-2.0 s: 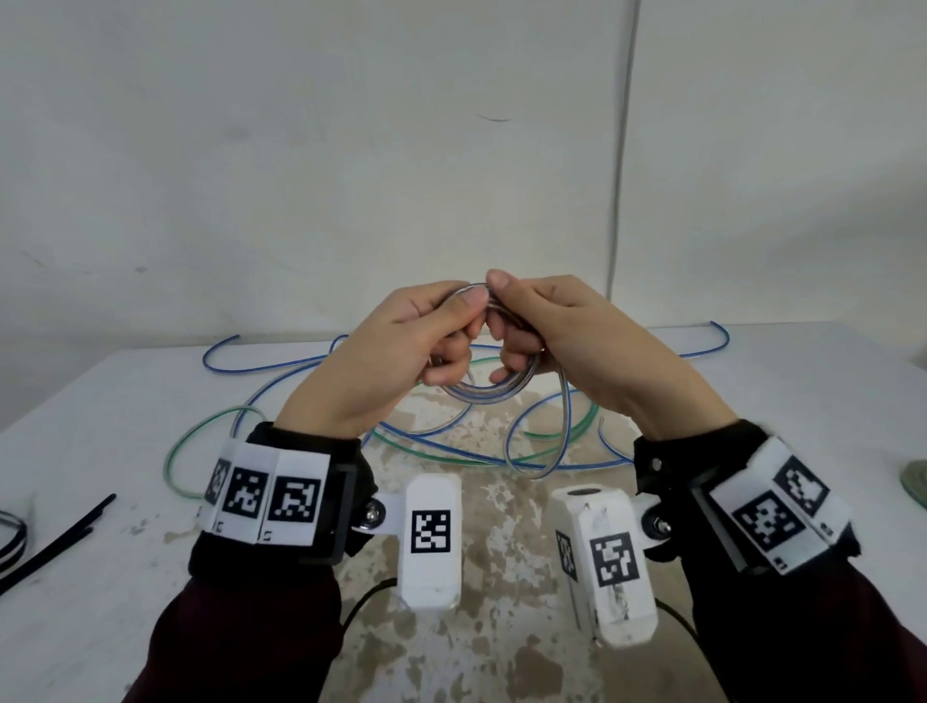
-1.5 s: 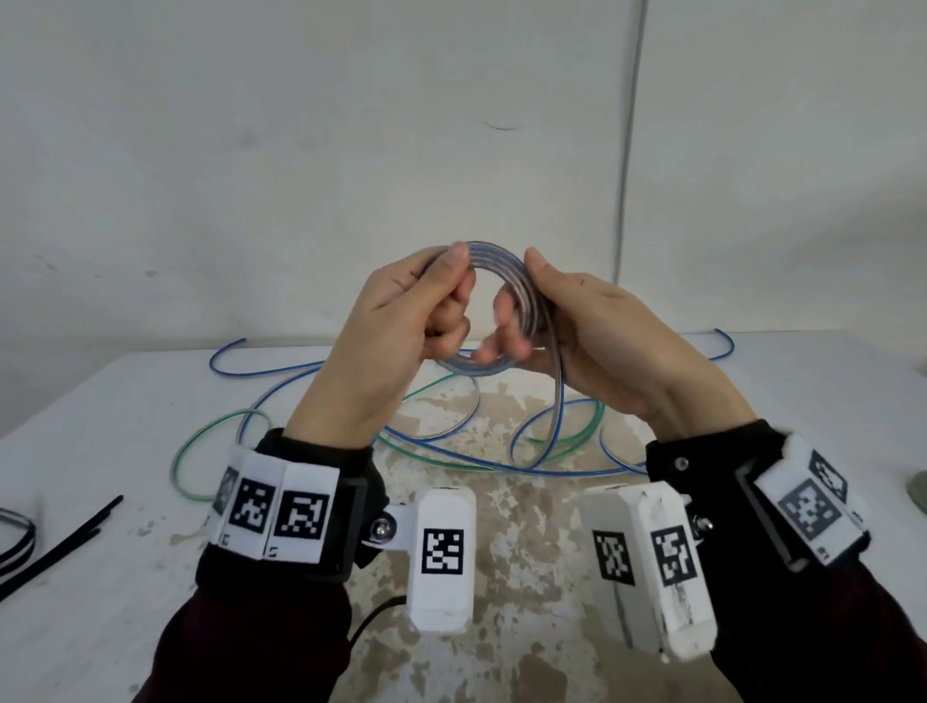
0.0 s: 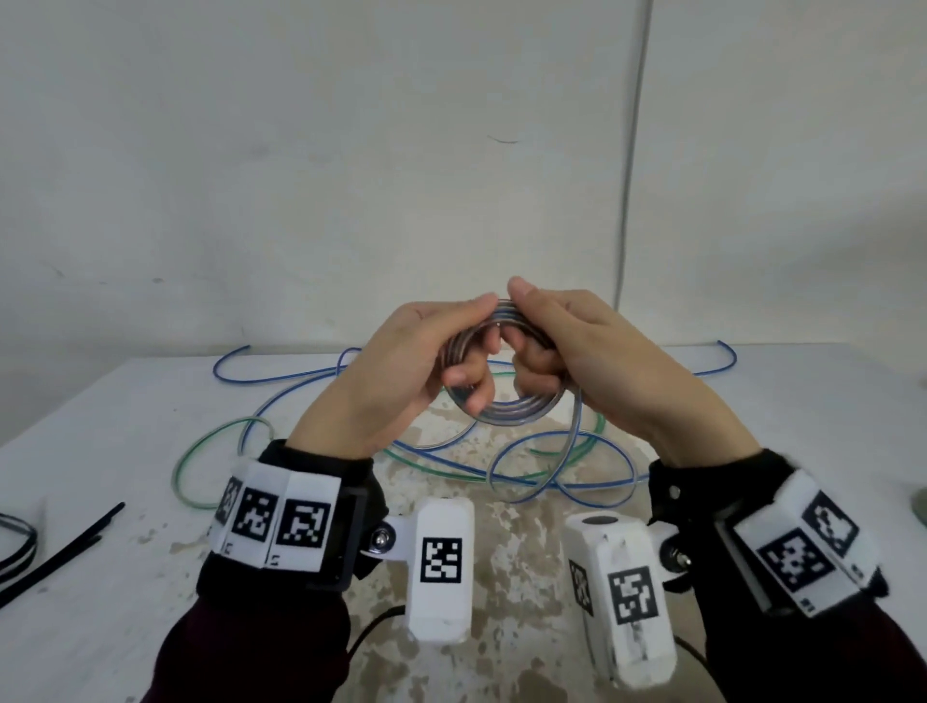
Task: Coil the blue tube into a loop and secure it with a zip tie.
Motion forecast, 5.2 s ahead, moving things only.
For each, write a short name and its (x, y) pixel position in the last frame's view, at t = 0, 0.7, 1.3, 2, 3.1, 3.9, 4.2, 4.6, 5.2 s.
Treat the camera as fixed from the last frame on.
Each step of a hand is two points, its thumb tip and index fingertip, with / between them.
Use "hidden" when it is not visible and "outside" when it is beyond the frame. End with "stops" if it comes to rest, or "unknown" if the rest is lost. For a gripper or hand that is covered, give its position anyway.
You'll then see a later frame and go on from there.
translucent blue tube: (503, 364) (502, 360) (476, 329) (495, 345) (499, 360) (499, 323) (496, 342) (487, 325) (492, 383)
left hand: (491, 294)/(488, 349) (484, 287)/(483, 342) (461, 268)/(457, 325) (472, 271)/(480, 339) (490, 285)/(477, 346) (457, 255)/(468, 313) (470, 265)/(474, 319) (464, 260)/(463, 322) (487, 292)/(473, 358)
right hand: (514, 276)/(511, 338) (511, 283)/(499, 336) (510, 270)/(483, 330) (516, 271)/(504, 327) (518, 266)/(502, 339) (544, 255)/(516, 318) (515, 261)/(505, 326) (524, 263)/(496, 317) (501, 278)/(504, 345)

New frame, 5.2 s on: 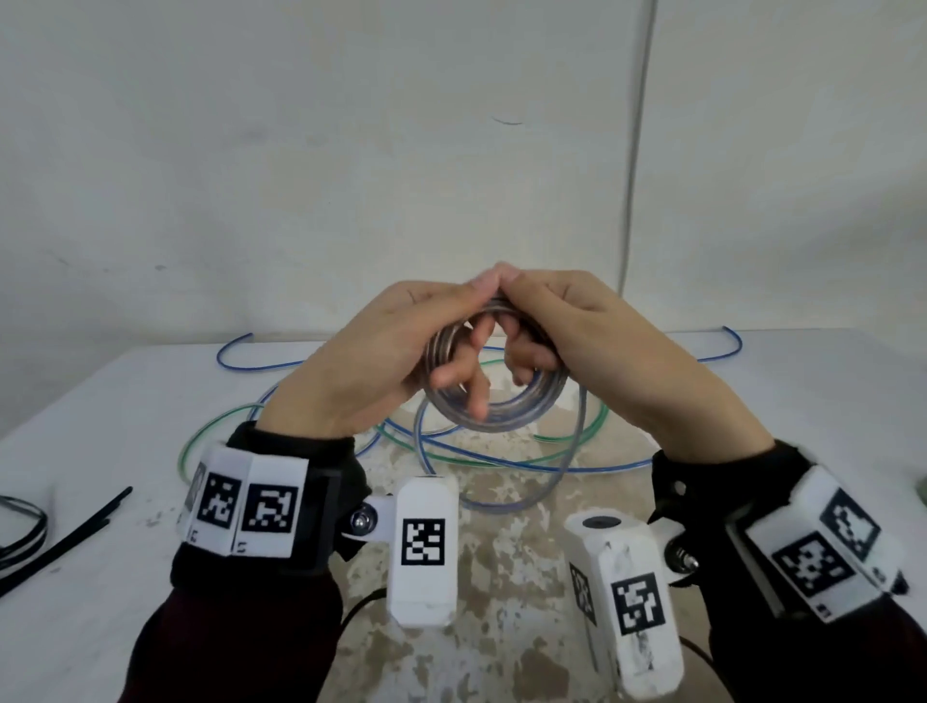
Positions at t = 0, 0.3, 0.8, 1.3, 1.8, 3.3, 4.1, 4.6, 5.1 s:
translucent blue tube: (494, 365) (495, 301) (484, 303) (516, 316) (512, 294) (519, 300) (499, 312) (494, 259) (480, 252)
left hand: (488, 272)/(475, 340) (465, 226)/(470, 299) (447, 225)/(461, 292) (484, 256)/(492, 317) (463, 224)/(467, 295) (483, 261)/(508, 284) (465, 257)/(465, 301) (437, 226)/(458, 265) (422, 218)/(445, 254)
right hand: (503, 259)/(506, 326) (535, 226)/(511, 293) (534, 239)/(498, 290) (542, 226)/(522, 299) (557, 214)/(509, 273) (555, 214)/(518, 261) (542, 235)/(511, 269) (566, 218)/(515, 246) (555, 222)/(491, 238)

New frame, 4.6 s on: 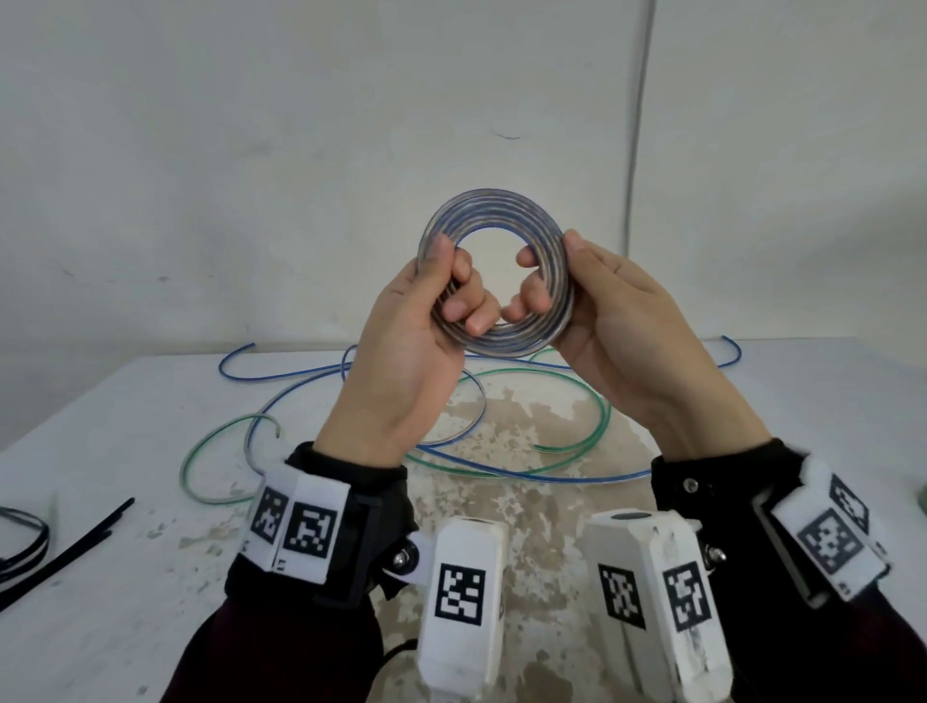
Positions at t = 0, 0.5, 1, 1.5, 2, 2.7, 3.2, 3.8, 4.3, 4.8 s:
translucent blue tube: (495, 274) (482, 267) (508, 355) (523, 409) (440, 305) (467, 309) (375, 407) (161, 504) (167, 513) (259, 465)
black zip tie: hidden hidden hidden hidden hidden hidden hidden hidden (18, 560) (194, 383)
left hand: (440, 241)/(461, 279) (425, 234)/(448, 269) (484, 280)/(497, 303) (544, 352)/(550, 318) (414, 246)/(422, 233) (435, 256)/(441, 243) (274, 356)/(301, 358) (26, 540)/outside (8, 542)/(1, 538) (188, 318)/(200, 335)
right hand: (566, 234)/(517, 262) (555, 237)/(492, 253) (527, 280)/(496, 331) (514, 316)/(503, 332) (508, 290)/(464, 318) (531, 268)/(491, 307) (421, 344)/(392, 393) (205, 427)/(172, 485) (208, 439)/(177, 494) (269, 383)/(273, 444)

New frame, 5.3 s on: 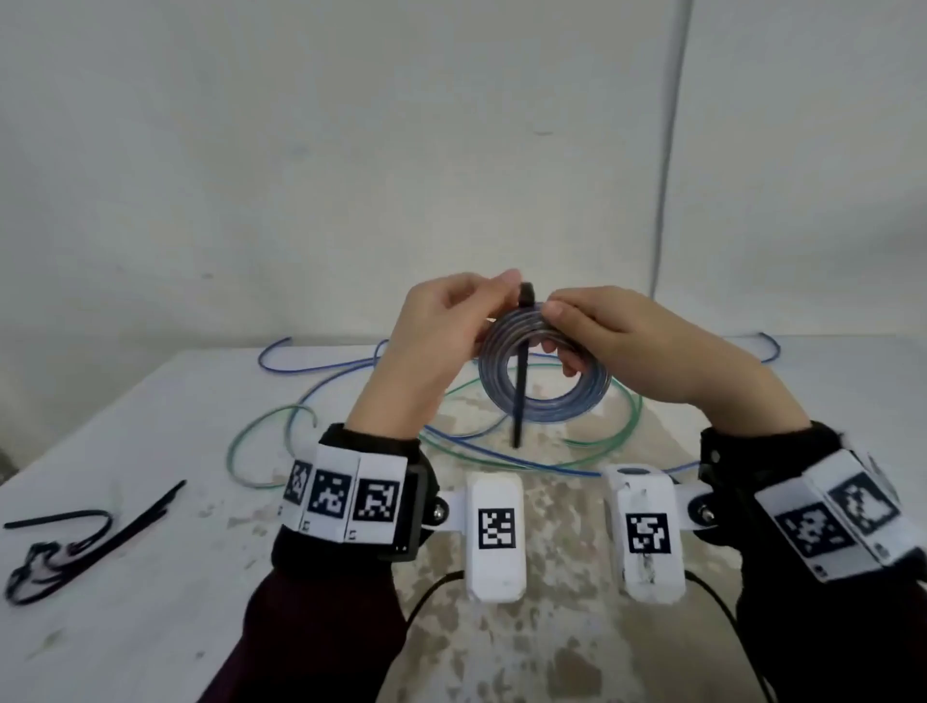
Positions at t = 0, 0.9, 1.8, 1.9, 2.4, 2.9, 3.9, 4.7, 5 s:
translucent blue tube: (543, 362) (494, 369) (473, 352) (478, 352) (480, 353) (487, 383) (513, 411) (525, 411) (525, 423)
black zip tie: (521, 362) (490, 319) (491, 307) (497, 307) (498, 306) (517, 328) (548, 325) (548, 307) (559, 313)
left hand: (509, 276)/(517, 302) (490, 295)/(481, 311) (469, 283)/(484, 278) (477, 284)/(489, 282) (477, 281)/(487, 280) (502, 318)/(516, 322) (525, 329)/(541, 357) (544, 318)/(561, 350) (554, 334)/(568, 365)
right hand: (539, 299)/(561, 351) (511, 305)/(474, 298) (495, 294)/(507, 348) (500, 291)/(511, 341) (503, 291)/(515, 341) (518, 289)/(522, 310) (557, 265)/(543, 291) (542, 270)/(529, 311) (558, 274)/(551, 313)

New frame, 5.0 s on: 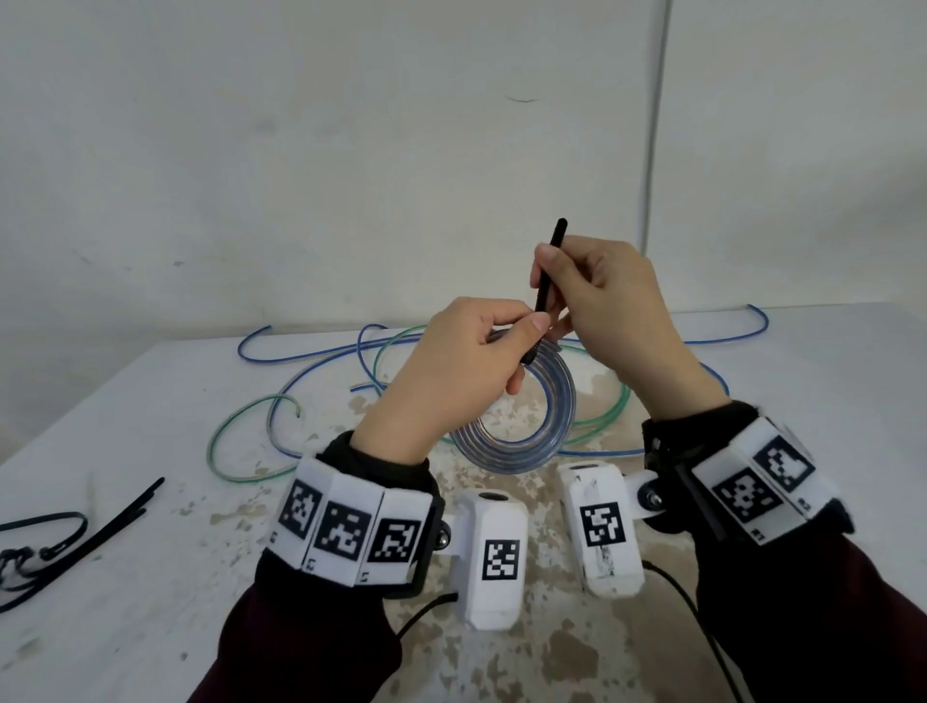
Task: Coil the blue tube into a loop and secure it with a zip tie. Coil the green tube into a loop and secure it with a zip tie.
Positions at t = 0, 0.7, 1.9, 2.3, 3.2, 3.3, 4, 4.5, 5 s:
translucent blue tube: (511, 404) (521, 380) (558, 389) (562, 412) (818, 400) outside outside outside outside
black zip tie: (545, 288) (579, 263) (567, 297) (614, 284) (861, 305) outside outside outside outside
left hand: (540, 311)/(555, 343) (573, 313)/(569, 345) (530, 289)/(543, 299) (592, 313)/(608, 341) (708, 308)/(744, 315) (721, 338)/(749, 342) (725, 409)/(744, 415) (727, 412)/(749, 420) (543, 383)/(566, 392)
right hand: (542, 247)/(536, 288) (565, 192)/(573, 246) (547, 252)/(519, 252) (578, 232)/(565, 266) (795, 320)/(771, 304) (890, 345)/(866, 313) outside outside (630, 385)/(618, 382)

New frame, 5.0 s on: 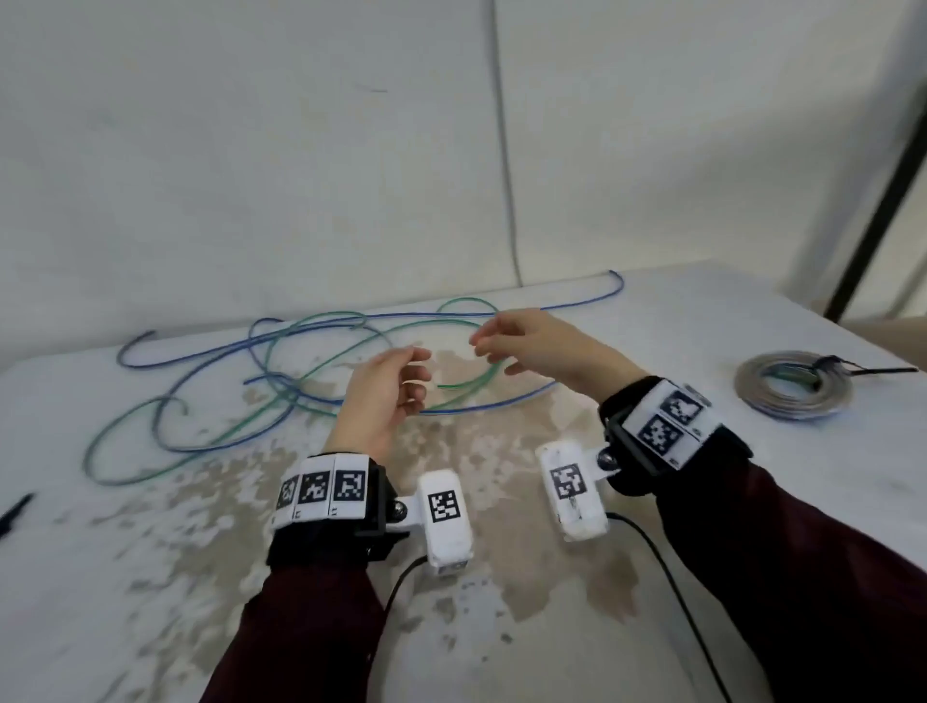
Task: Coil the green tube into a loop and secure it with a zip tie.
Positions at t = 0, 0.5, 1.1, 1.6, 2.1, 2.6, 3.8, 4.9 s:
green tube: (362, 344) (288, 386) (284, 325) (324, 172) (359, 148) (381, 160) (327, 198) (362, 270)
dark blue tube: (311, 397) (311, 397) (343, 362) (344, 399) (364, 405) (346, 405) stops
left hand: (409, 350)/(428, 355) (251, 422)/(270, 421) (286, 333)/(277, 326) (272, 370)/(263, 360) (312, 306)/(313, 306) (346, 311)/(357, 290) (217, 201)/(244, 227) (325, 241)/(325, 254)
right hand: (480, 342)/(472, 341) (301, 383)/(289, 374) (287, 319)/(292, 323) (326, 128)/(316, 139) (363, 52)/(343, 60) (416, 20)/(394, 24) (337, 175)/(321, 199) (375, 227)/(356, 259)

